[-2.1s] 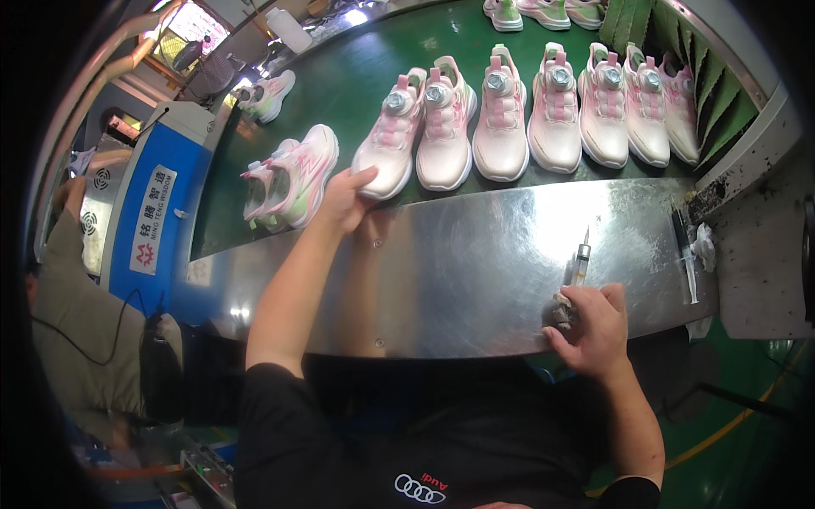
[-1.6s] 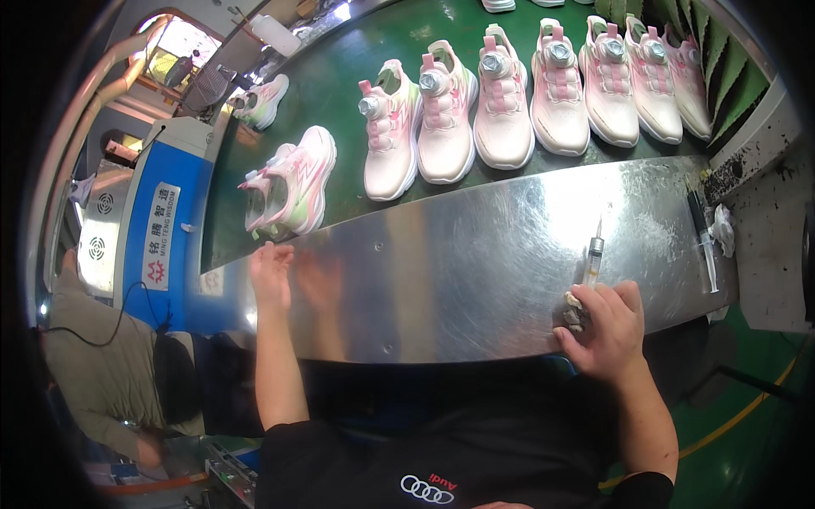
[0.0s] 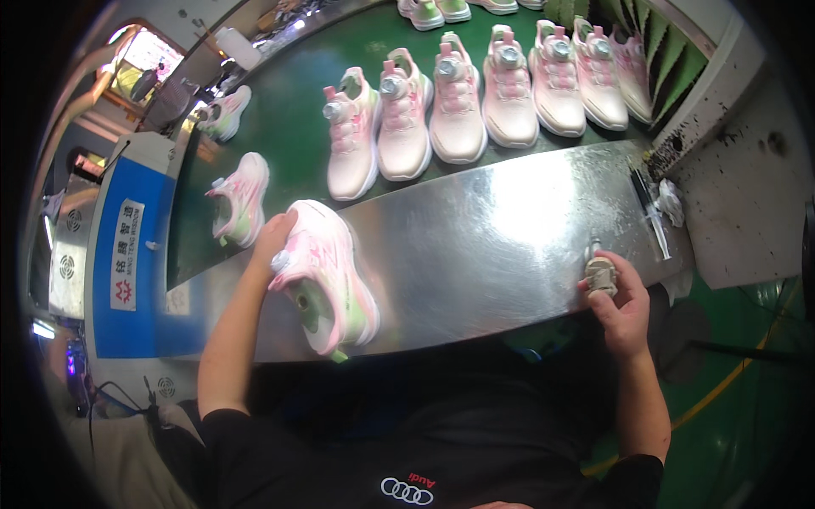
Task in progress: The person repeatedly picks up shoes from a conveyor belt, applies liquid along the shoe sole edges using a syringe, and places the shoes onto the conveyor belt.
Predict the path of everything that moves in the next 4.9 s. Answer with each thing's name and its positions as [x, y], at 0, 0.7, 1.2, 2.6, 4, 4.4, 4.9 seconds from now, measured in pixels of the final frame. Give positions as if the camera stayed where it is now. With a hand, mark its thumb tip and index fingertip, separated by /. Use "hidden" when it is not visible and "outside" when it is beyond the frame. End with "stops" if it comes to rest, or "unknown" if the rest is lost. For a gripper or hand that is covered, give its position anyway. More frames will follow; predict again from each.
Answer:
pink and white sneaker: [325, 276] [395, 287] [394, 309] [384, 283] [401, 277] [380, 294] [377, 315]
clear syringe with wrapped plunger: [597, 265] [538, 280] [444, 304] [495, 308] [518, 356] [503, 347] [484, 340]
left hand: [291, 211]/[299, 222] [356, 271]/[355, 199] [378, 321]/[368, 233] [333, 256]/[344, 203] [325, 201]/[360, 187] [296, 241]/[340, 242] [314, 341]/[322, 316]
right hand: [590, 296]/[597, 253] [651, 423]/[559, 287] [596, 428]/[478, 325] [575, 393]/[521, 330] [554, 429]/[531, 384] [518, 420]/[510, 373] [488, 408]/[486, 368]

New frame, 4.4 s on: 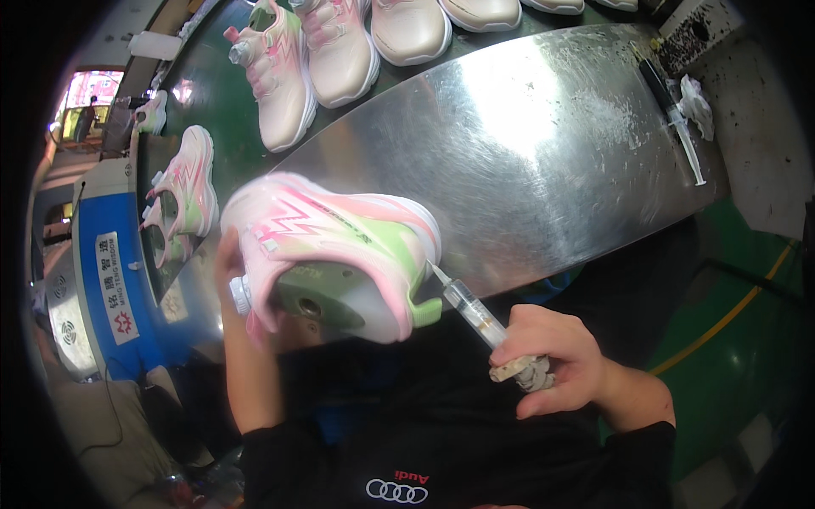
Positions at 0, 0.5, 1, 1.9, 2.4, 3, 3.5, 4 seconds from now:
pink and white sneaker: [331, 261] [339, 283] [364, 299] [403, 296] [415, 286] [410, 267] [410, 252] [348, 307]
clear syringe with wrapped plunger: [484, 322] [457, 315] [452, 350] [588, 447] [581, 427] [565, 401] [572, 384] [586, 229]
left hand: [223, 229]/[275, 210] [276, 331]/[284, 295] [363, 407]/[380, 331] [483, 357]/[506, 292] [497, 335]/[518, 298] [484, 322]/[529, 291] [503, 309]/[538, 278] [343, 391]/[372, 324]
right hand: [510, 418]/[495, 360] [471, 404]/[461, 355] [469, 446]/[456, 397] outside/[574, 502] [538, 491]/[552, 474] [540, 428]/[534, 432] [549, 424]/[549, 424] [554, 292]/[573, 240]

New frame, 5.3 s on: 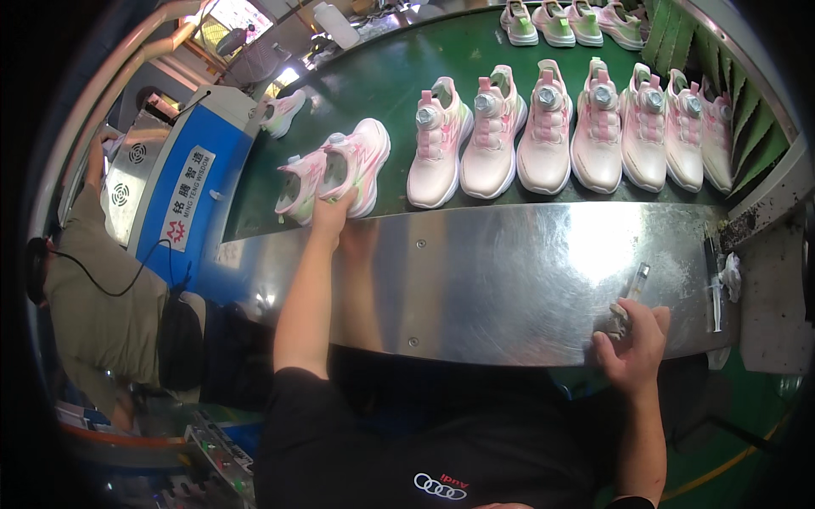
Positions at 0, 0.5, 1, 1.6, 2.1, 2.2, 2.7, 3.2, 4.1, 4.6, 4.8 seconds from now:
pink and white sneaker: [354, 168] [336, 228] [372, 261] [437, 270] [504, 320] [508, 325] [513, 344] [505, 330] [471, 299] stops
clear syringe with wrapped plunger: [630, 295] [631, 294] [664, 312] [656, 318] [584, 341] [565, 344] [538, 341] [557, 334] [569, 370] [572, 405] [572, 402]
left hand: [353, 194]/[330, 176] [312, 258]/[296, 231] [313, 224]/[317, 218] [392, 206]/[400, 177] [457, 298]/[468, 225] [457, 311]/[470, 235] [453, 347]/[474, 259] [452, 323]/[468, 242] [424, 237]/[453, 207] [415, 216]/[459, 207] [416, 207]/[457, 203]
right hand: [601, 336]/[621, 305] [603, 335]/[622, 305] [642, 337]/[661, 301] [647, 367]/[659, 317] [671, 497]/[615, 370] [682, 489]/[600, 381] [651, 476]/[566, 366] [647, 466]/[585, 364] [610, 450]/[580, 392] [603, 482]/[583, 432] [601, 476]/[581, 429]

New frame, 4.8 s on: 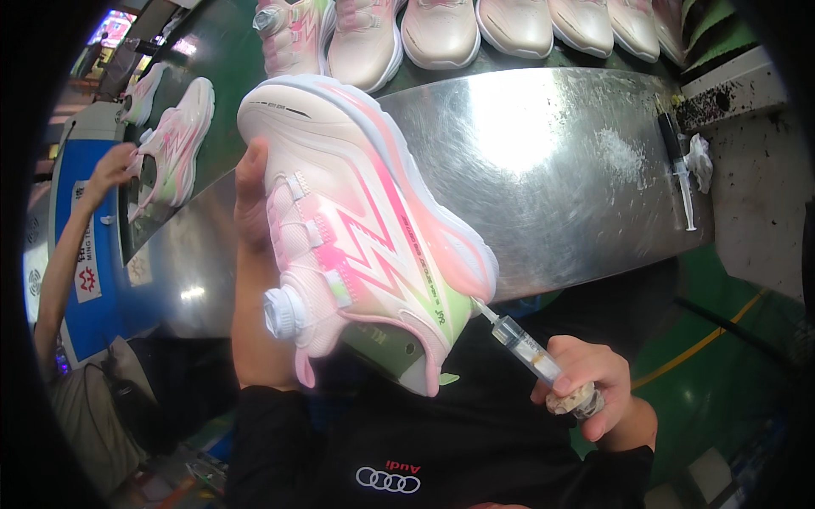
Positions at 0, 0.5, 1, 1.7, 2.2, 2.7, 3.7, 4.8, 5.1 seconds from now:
pink and white sneaker: [367, 235] [354, 251] [342, 277] [383, 296] [429, 287] [457, 287] [465, 250] [270, 55] [276, 54]
clear syringe with wrapped plunger: [532, 355] [516, 333] [483, 328] [485, 393] [571, 451] [592, 445] [613, 416] [563, 188] [574, 189]
left hand: [246, 141]/[310, 113] [243, 180]/[298, 170] [256, 313]/[266, 285] [377, 415]/[410, 343] [460, 384]/[488, 319] [502, 353]/[535, 296] [531, 337]/[568, 304] [260, 97]/[272, 90] [192, 186]/[195, 176]
right hand: [588, 449]/[552, 391] [546, 426]/[530, 369] [489, 424]/[490, 371] [498, 485]/[490, 432] outside/[566, 500] outside/[570, 493] [553, 456]/[576, 457] [531, 254]/[552, 207] [539, 253]/[564, 206]

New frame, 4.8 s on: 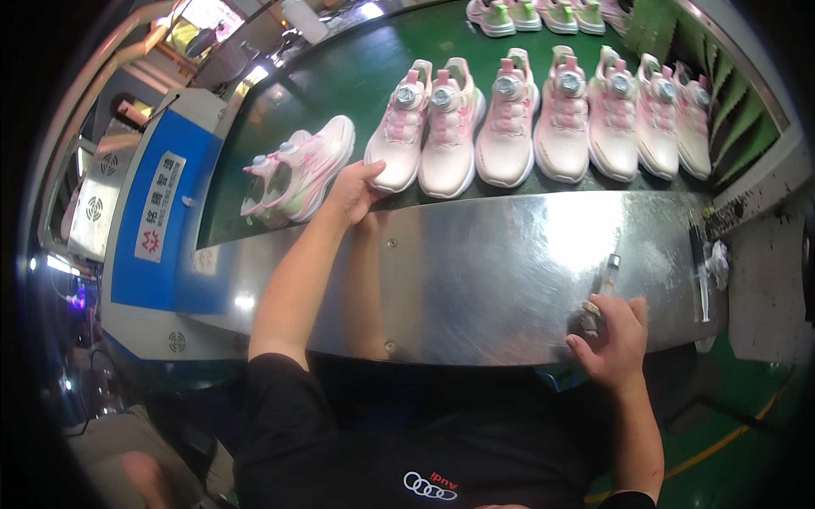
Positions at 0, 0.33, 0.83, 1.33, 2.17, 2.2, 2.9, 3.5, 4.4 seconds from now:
pink and white sneaker: [315, 168] [315, 168] [327, 163] [313, 241] [356, 284] [360, 287] [438, 325] [438, 342] [421, 302]
clear syringe with wrapped plunger: [605, 286] [613, 288] [611, 286] [613, 289] [649, 323] [649, 324] [573, 356] [529, 363] [557, 354]
left hand: [381, 162]/[390, 159] [302, 213]/[303, 205] [326, 186]/[302, 163] [286, 280]/[257, 243] [336, 204]/[342, 197] [342, 204]/[350, 193] [432, 308]/[444, 226] [433, 353]/[449, 258] [413, 291]/[432, 219]
right hand: [573, 336]/[594, 300] [579, 335]/[603, 301] [580, 331]/[602, 299] [583, 333]/[603, 303] [631, 354]/[648, 319] [629, 357]/[646, 322] outside/[601, 393] [647, 500]/[558, 390] [624, 468]/[583, 388]

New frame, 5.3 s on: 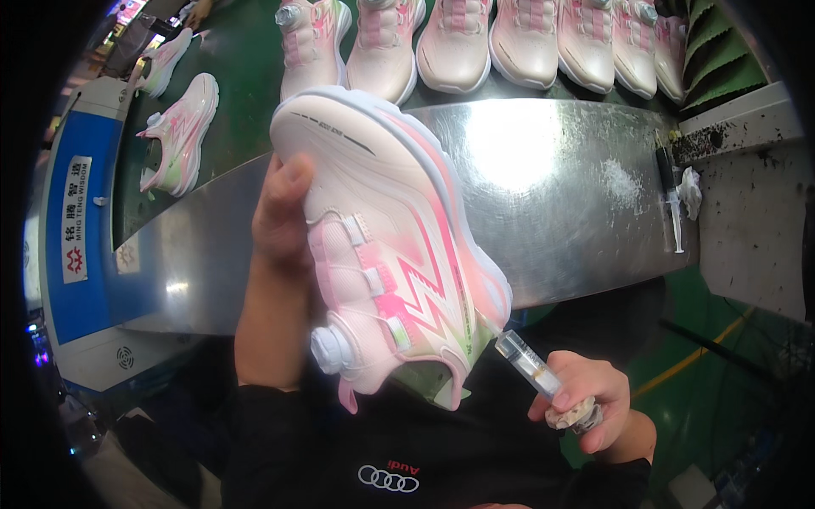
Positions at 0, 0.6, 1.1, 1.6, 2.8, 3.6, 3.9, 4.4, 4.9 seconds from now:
pink and white sneaker: [388, 248] [394, 251] [350, 272] [345, 296] [450, 295] [488, 283] [490, 278] [495, 267] [397, 279]
clear syringe with wrapped plunger: [535, 369] [536, 368] [518, 344] [492, 348] [588, 442] [579, 428] [568, 421] [569, 409] [601, 301]
left hand: [283, 176]/[337, 122] [300, 132]/[356, 124] [248, 209]/[286, 203] [263, 332]/[274, 314] [479, 387]/[512, 327] [536, 353]/[555, 318] [534, 356]/[561, 326] [540, 339]/[569, 310] [344, 392]/[379, 328]
right hand: [584, 458]/[552, 405] [571, 450]/[550, 400] [535, 426]/[527, 380] [499, 429]/[500, 388] outside/[586, 483] [543, 468]/[559, 461] [540, 445]/[546, 445] [542, 431]/[548, 433] [562, 341]/[587, 316]

